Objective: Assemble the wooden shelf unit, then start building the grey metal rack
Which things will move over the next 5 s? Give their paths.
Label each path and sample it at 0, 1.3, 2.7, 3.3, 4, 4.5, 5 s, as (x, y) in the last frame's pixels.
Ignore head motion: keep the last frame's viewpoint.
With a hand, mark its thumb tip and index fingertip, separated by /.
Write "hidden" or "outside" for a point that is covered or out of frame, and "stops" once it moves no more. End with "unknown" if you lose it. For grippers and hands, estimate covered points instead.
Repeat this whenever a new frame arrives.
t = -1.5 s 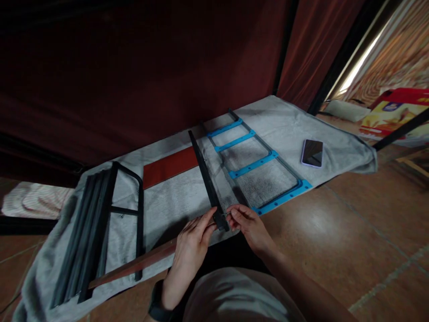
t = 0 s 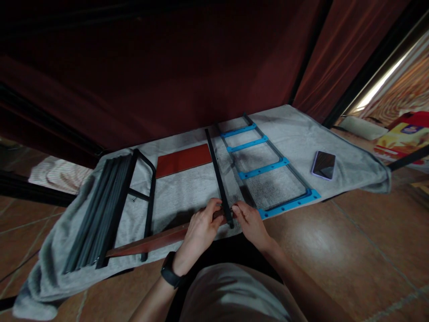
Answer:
brown wooden shelf board: (158, 241) (157, 240) (160, 240) (157, 241) (158, 241) (152, 247) (175, 240)
black metal side frame: (220, 179) (214, 175) (212, 175) (211, 176) (211, 176) (204, 176) (211, 174)
left hand: (219, 217)/(223, 202) (220, 217)/(231, 202) (220, 218)/(228, 197) (218, 219)/(232, 207) (220, 219)/(229, 198) (210, 231)/(212, 210) (84, 261)/(115, 250)

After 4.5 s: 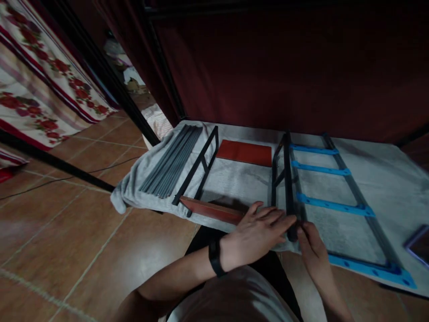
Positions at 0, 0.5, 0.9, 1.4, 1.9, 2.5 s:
brown wooden shelf board: (221, 213) (233, 218) (230, 216) (228, 214) stops
left hand: (281, 234)/(292, 217) (173, 192)/(185, 196) (178, 193)/(183, 198) (180, 191)/(184, 196) stops

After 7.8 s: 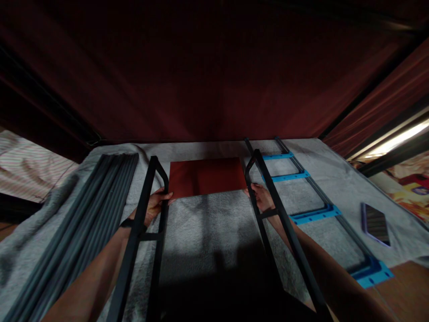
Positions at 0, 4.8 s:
right hand: (251, 185)/(255, 187) (209, 167)/(206, 159)

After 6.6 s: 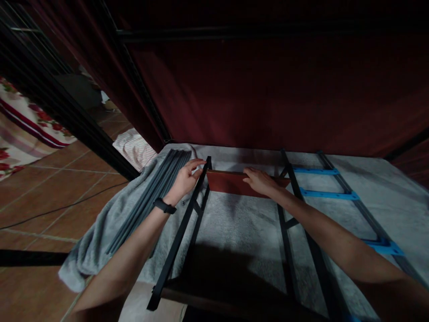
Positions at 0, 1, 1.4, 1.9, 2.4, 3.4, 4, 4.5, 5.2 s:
red-brown wooden shelf board: (241, 183) (242, 184) (245, 184) (250, 184) (251, 182) (249, 180) (246, 180) (243, 180) (241, 180)
black metal side frame: (195, 206) (206, 197) stops
small metal screw: hidden hidden (257, 174) (256, 171) (305, 179) hidden hidden hidden hidden
right hand: (245, 180)/(244, 178) (248, 180)/(247, 177) (259, 177)/(258, 172) (258, 169)/(257, 172) (307, 178)/(305, 178) (298, 180)/(293, 179) (298, 177)/(293, 176) (301, 179)/(296, 178) (300, 176)/(294, 181)

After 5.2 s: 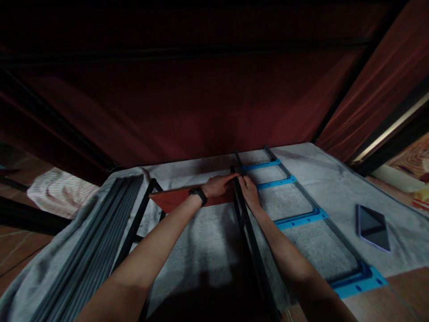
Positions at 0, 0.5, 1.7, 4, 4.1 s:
left hand: (229, 187)/(238, 175) (231, 186)/(233, 182) stops

